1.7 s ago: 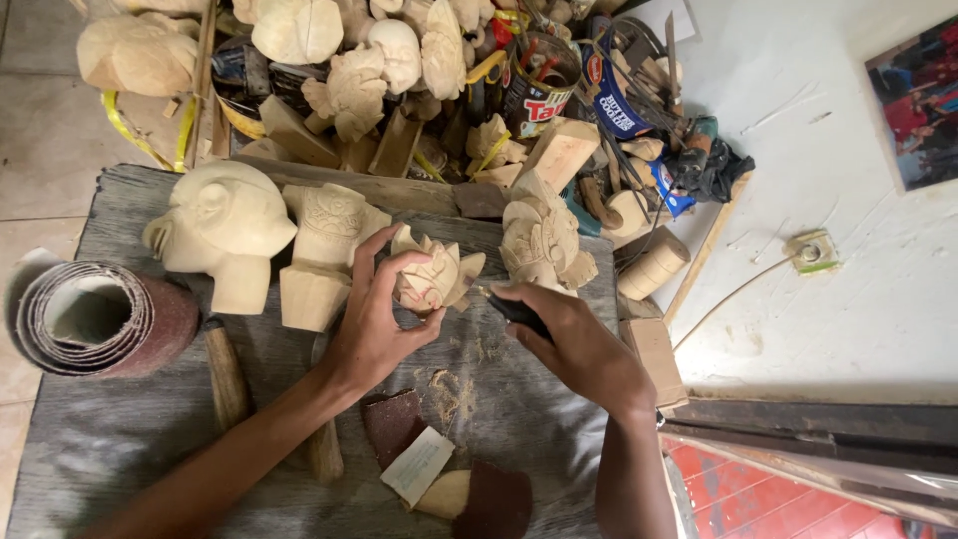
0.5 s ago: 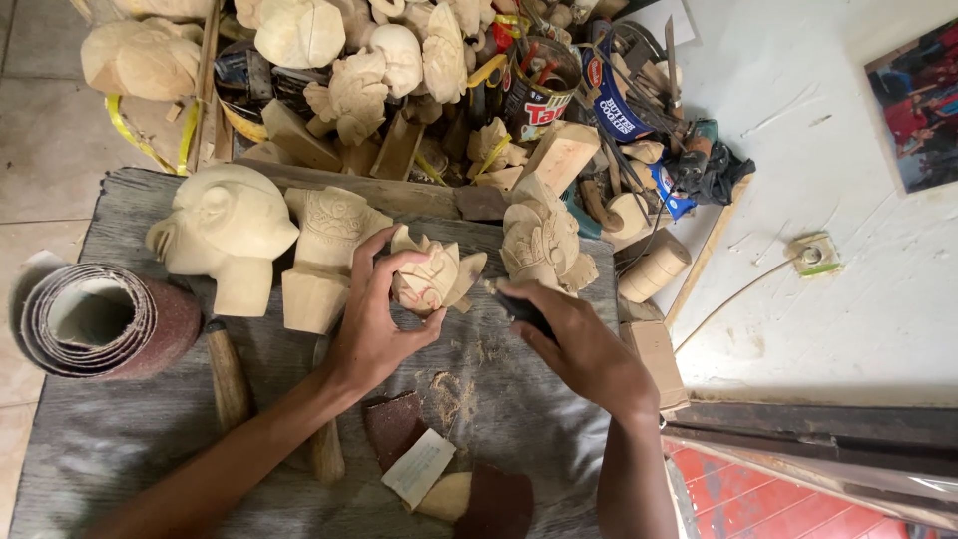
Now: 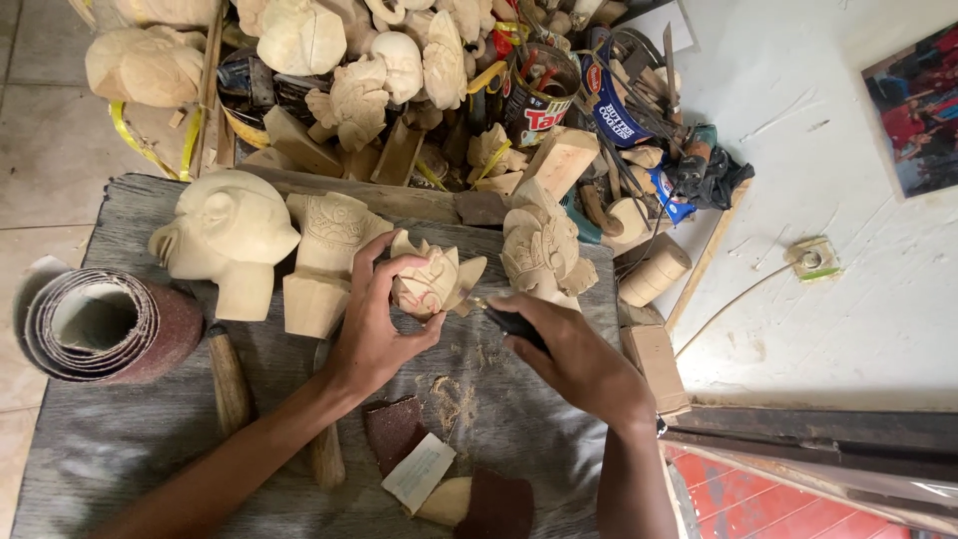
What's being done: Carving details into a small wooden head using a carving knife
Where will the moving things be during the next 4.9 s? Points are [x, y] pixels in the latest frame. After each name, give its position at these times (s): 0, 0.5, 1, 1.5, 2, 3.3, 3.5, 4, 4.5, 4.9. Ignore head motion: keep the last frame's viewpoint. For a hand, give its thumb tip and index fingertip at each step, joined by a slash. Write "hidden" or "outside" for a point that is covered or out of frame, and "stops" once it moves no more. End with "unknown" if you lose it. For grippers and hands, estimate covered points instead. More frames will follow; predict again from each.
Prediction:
small carved wooden head with red markings: [431, 280] [431, 281] [435, 281] [442, 291] [432, 288] [439, 303] stops
black rotary carving tool: [510, 322] [505, 330] [513, 311] [519, 294] [512, 303] [504, 310] [511, 307] [504, 319] [506, 327] [519, 310]
left hand: [437, 319]/[420, 257] [440, 316]/[421, 256] [441, 320]/[415, 245] [450, 340]/[420, 253] [443, 333]/[422, 239] [437, 339]/[438, 265] [441, 342]/[441, 264] [445, 343]/[436, 258] [443, 347]/[434, 270] [442, 351]/[441, 271]
right hand: [508, 342]/[482, 309] [502, 347]/[475, 316] [506, 330]/[483, 287] [509, 314]/[495, 271] [507, 316]/[483, 283] [503, 325]/[475, 292] [505, 323]/[478, 289] [496, 337]/[473, 303] [500, 343]/[476, 297] [511, 319]/[497, 298]

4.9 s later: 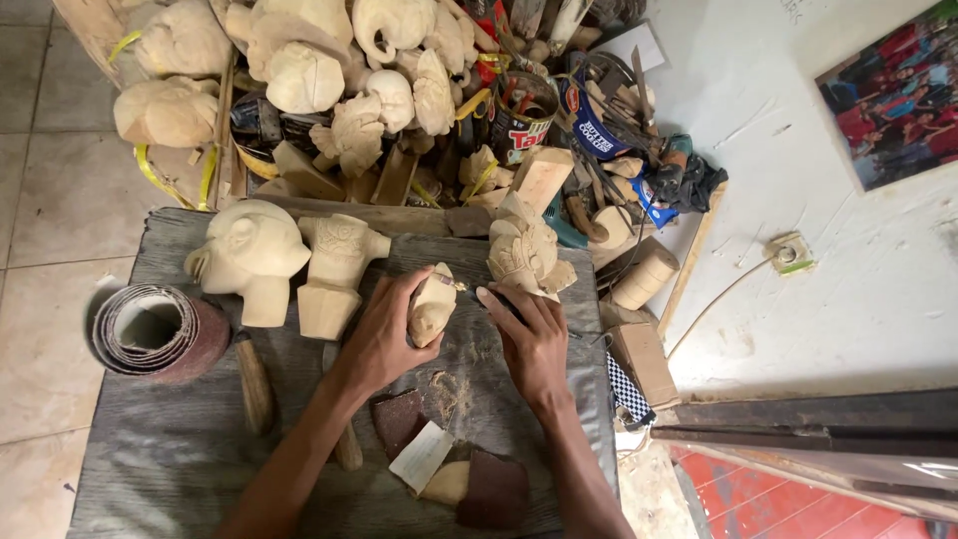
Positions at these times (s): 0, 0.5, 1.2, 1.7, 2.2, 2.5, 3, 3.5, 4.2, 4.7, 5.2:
black rotary carving tool: [498, 302] [500, 303] [499, 292] [499, 294] [496, 297] [495, 296] [483, 302] [480, 310] [478, 315] [479, 318] [478, 325]
right hand: [492, 311]/[479, 293] [494, 307]/[475, 290] [494, 299]/[474, 282] [492, 301]/[472, 280] [490, 305]/[467, 286] [490, 304]/[472, 286] [481, 314]/[469, 298] [484, 320]/[465, 306] [478, 327]/[465, 307] [472, 330]/[459, 309] [473, 335]/[457, 316]

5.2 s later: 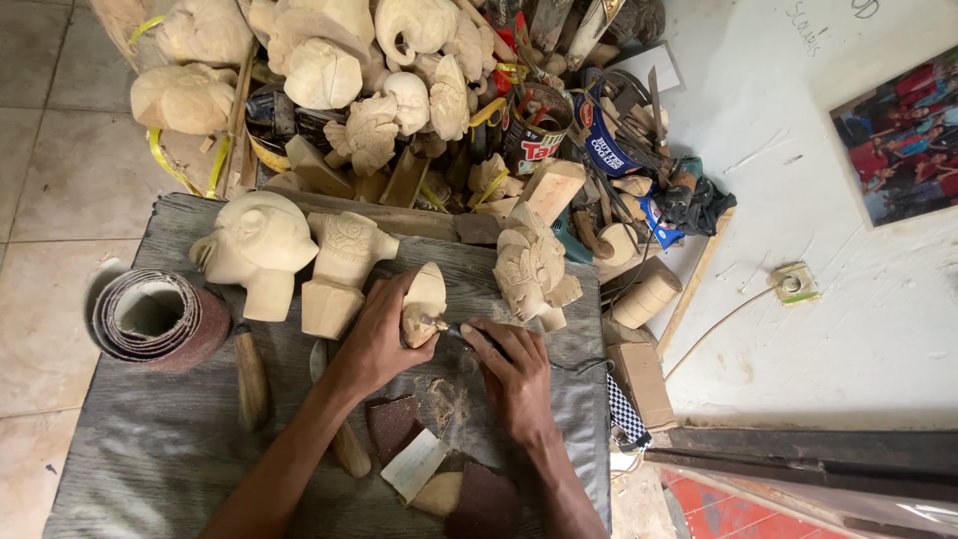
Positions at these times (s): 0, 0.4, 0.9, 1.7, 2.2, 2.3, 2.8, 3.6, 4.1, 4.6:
left hand: [430, 344]/[420, 276] [431, 342]/[423, 275] [433, 342]/[422, 277] [428, 345]/[440, 276] [429, 346]/[445, 281] [429, 344]/[445, 277] [426, 345]/[441, 277] [427, 342]/[433, 277] [428, 342]/[429, 274] [436, 344]/[421, 278]

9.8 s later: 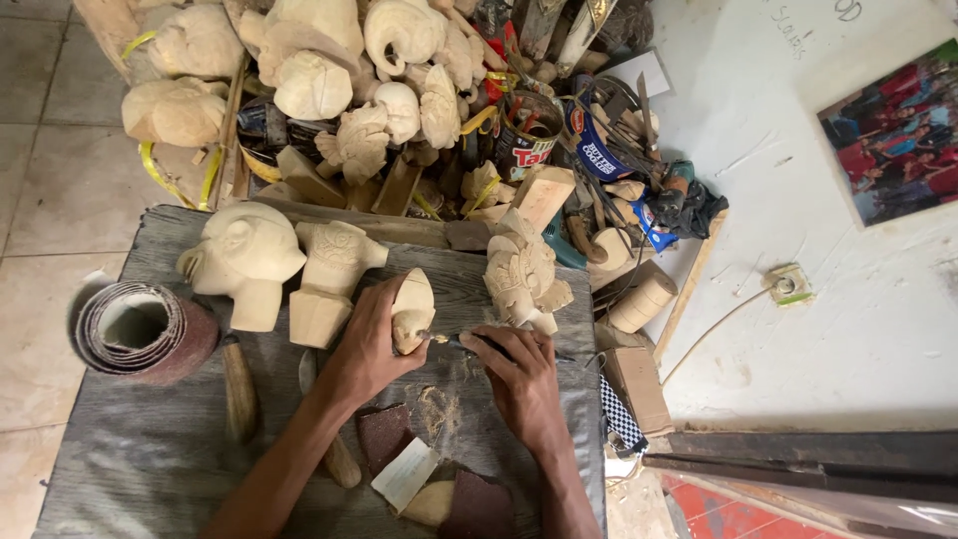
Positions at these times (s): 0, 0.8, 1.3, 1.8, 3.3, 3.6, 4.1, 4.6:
small carved wooden head with red markings: [413, 310] [418, 314] [424, 316] [422, 306] [430, 303] stops
left hand: [428, 341]/[404, 276] [427, 345]/[417, 276] [421, 356]/[429, 278] [413, 334]/[415, 297] [415, 333]/[429, 287] stops

